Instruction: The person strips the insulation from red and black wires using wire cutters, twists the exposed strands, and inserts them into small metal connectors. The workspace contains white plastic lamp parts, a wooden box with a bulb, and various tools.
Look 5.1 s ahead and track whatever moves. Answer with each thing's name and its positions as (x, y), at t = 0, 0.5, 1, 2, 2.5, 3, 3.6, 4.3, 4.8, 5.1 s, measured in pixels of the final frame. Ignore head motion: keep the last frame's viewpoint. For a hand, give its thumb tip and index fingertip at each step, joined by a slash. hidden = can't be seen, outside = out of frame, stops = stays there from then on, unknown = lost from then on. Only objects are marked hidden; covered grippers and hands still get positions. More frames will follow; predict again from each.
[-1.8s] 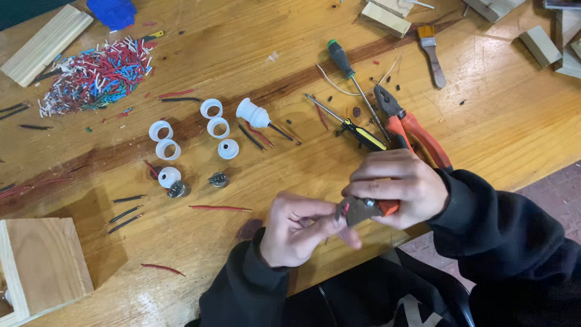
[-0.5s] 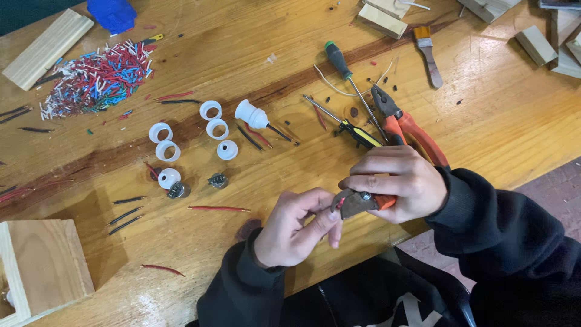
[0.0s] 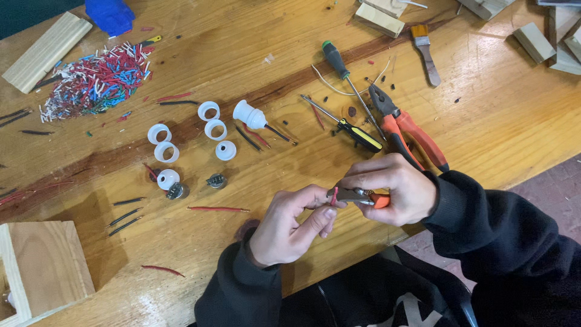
orange-handled cutting shears: (363, 196) (358, 191) (350, 187) (349, 186) (360, 203) (359, 196) (356, 185) (361, 164) (376, 149) (380, 149)
short red wire: (333, 200) (328, 191) (323, 181) (322, 178) (333, 215) (331, 205) (327, 178) (339, 218) (306, 177) (320, 181)
left hand: (332, 208)/(340, 211) (331, 198)/(340, 195) (323, 186)/(326, 181) (322, 185)/(324, 185) (341, 218)/(349, 222) (335, 208)/(344, 213) (325, 190)/(329, 188) (339, 220)/(345, 171) (309, 179)/(314, 175) (319, 183)/(326, 183)
right hand: (352, 204)/(339, 195) (352, 194)/(337, 187) (351, 188)/(334, 175) (346, 179)/(335, 174) (349, 206)/(339, 193) (350, 200)/(340, 187) (353, 187)/(336, 178) (350, 180)/(348, 181) (352, 160)/(348, 153) (354, 147)/(349, 145)

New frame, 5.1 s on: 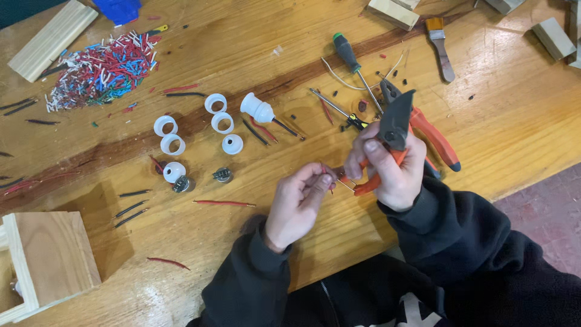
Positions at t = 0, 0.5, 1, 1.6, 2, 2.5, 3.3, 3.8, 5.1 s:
orange-handled cutting shears: (392, 145) (364, 171) (330, 169) stops
short red wire: (328, 176) (318, 170) (316, 168) (331, 193) (332, 176) (332, 182) (331, 182) (330, 176) (329, 176)
left hand: (327, 179)/(334, 179) (323, 174)/(324, 164) (316, 170)/(318, 165) (331, 189)/(337, 204) (327, 181)/(338, 173) (330, 184)/(335, 180) (335, 185)/(335, 177) (328, 181)/(336, 181) (321, 184)/(334, 183)
right hand: (365, 142)/(360, 140) (350, 167)/(346, 155) (328, 180)/(332, 151) (348, 189)/(336, 189) (344, 177)/(339, 177) stops

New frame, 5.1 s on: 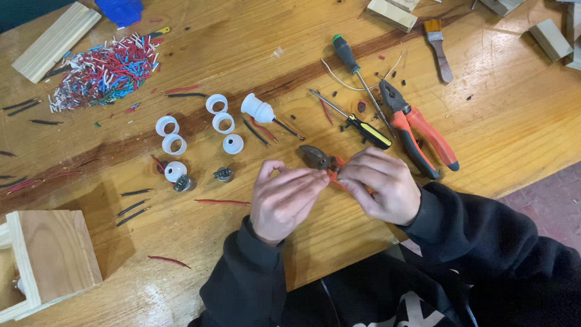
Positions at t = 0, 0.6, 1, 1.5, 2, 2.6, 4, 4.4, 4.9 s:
short red wire: (327, 175) (324, 174) (325, 182) (327, 176) (318, 173) (278, 223) (164, 284) (153, 299) (163, 289)
left hand: (319, 183)/(331, 182) (323, 176)/(327, 173) (325, 180)/(330, 180) (322, 180)/(330, 178) (315, 175)/(318, 175) (276, 224)/(278, 226) (183, 274)/(180, 268) (185, 274)/(184, 278) (190, 274)/(182, 272)
right hand: (341, 175)/(338, 179) (343, 175)/(335, 162) (338, 177)/(334, 176) (338, 168)/(338, 173) (363, 151)/(354, 167) (290, 210)/(286, 212) (181, 270)/(179, 274) (159, 297)/(168, 288) (173, 275)/(174, 280)

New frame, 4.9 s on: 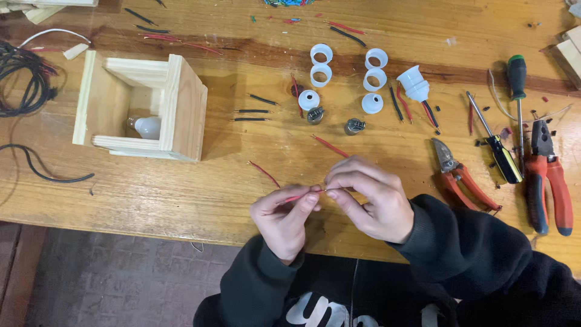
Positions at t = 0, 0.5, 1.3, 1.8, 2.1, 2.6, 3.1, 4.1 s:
short red wire: (304, 194) (301, 199) (271, 180) (255, 170) (251, 129) (283, 86) stops
curved red wire: (265, 173) (265, 173) (265, 173) (265, 173) (265, 173) (265, 173) (267, 164) (345, 148)
left hand: (318, 195)/(311, 189) (306, 190)/(298, 210) (282, 177)/(278, 185) (259, 170)/(256, 169) (231, 168)/(231, 162) (235, 175)/(242, 178) (242, 177)/(246, 180) (280, 93)/(286, 93)
right hand: (331, 187)/(328, 191) (338, 209)/(330, 199) (288, 182)/(288, 175) (250, 166)/(255, 169) (257, 127)/(267, 131) (268, 175)/(277, 169) (283, 171)/(297, 173) (366, 159)/(367, 157)

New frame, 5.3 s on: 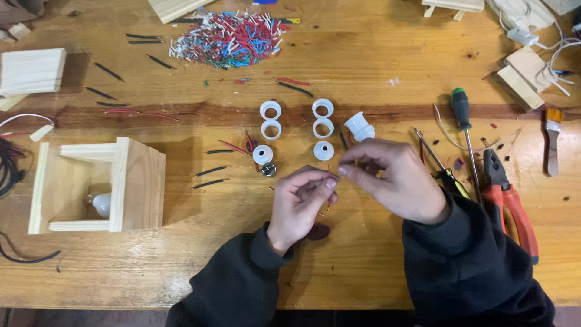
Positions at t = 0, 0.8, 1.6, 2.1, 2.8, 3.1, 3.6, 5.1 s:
orange and grey combination pliers: (503, 202) (503, 202) (503, 202) (503, 202) (503, 202) (502, 201) (565, 228) (543, 263)
curved red wire: (330, 189) (333, 200) hidden hidden (234, 166) stops
long red wire: hidden hidden (293, 202) (297, 201) (409, 177) (442, 200) (496, 216) hidden
left hand: (333, 183)/(337, 181) (332, 190)/(341, 191) (244, 173)/(242, 173) (238, 164)/(236, 168) (411, 179)/(412, 165) (430, 207)/(444, 201) (486, 215)/(494, 213) (523, 259)/(537, 269)
right hand: (347, 169)/(340, 165) (339, 176)/(328, 176) (310, 213)/(306, 211) (315, 211)/(316, 209) (472, 221)/(475, 214) (484, 228)/(527, 200) (548, 254)/(533, 224) (570, 287)/(547, 233)

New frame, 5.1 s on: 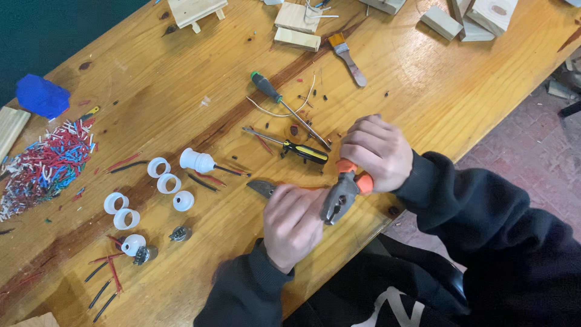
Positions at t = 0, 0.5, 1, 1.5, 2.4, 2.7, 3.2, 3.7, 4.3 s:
orange and grey combination pliers: (352, 180) (350, 165) (358, 127) (363, 145) (348, 181) (349, 188) (346, 185) (347, 183) (340, 180)
long red wire: hidden hidden hidden (288, 166) (321, 198) (324, 215) hidden hidden hidden
left hand: (321, 196)/(334, 196) (323, 204)/(339, 204) (291, 181)/(306, 182) (292, 185)/(285, 158) (308, 204)/(322, 198) (312, 206)/(331, 193) (319, 213)/(327, 196) (317, 207)/(329, 195) (314, 207)/(327, 207)
right hand: (358, 193)/(340, 155) (353, 168)/(340, 148) (349, 145)/(337, 145) (359, 165)/(343, 149) (336, 175)/(324, 156) (356, 203)/(334, 162) (347, 200)/(328, 155) (336, 190)/(335, 159) (331, 185)/(325, 162)

